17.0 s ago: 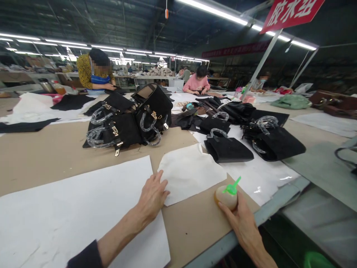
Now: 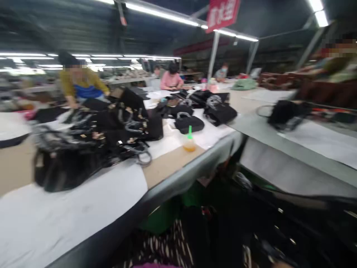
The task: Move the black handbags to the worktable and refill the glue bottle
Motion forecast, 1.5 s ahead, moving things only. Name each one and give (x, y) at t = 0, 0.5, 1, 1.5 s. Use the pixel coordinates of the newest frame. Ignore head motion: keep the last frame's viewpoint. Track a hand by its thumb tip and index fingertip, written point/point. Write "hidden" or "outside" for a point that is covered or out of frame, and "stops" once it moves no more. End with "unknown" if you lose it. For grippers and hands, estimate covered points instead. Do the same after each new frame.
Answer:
black handbag with wrapped handles: hidden hidden (135, 88) (145, 104)

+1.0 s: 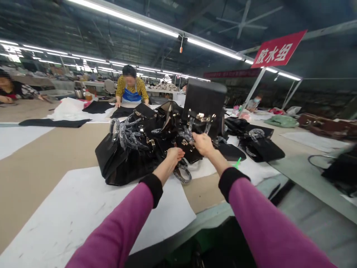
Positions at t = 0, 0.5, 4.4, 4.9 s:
black handbag with wrapped handles: (204, 113) (198, 125) stops
left hand: (184, 142)/(185, 145) (183, 151)/(183, 146) unknown
right hand: (192, 139)/(195, 136) (201, 132)/(203, 127) unknown

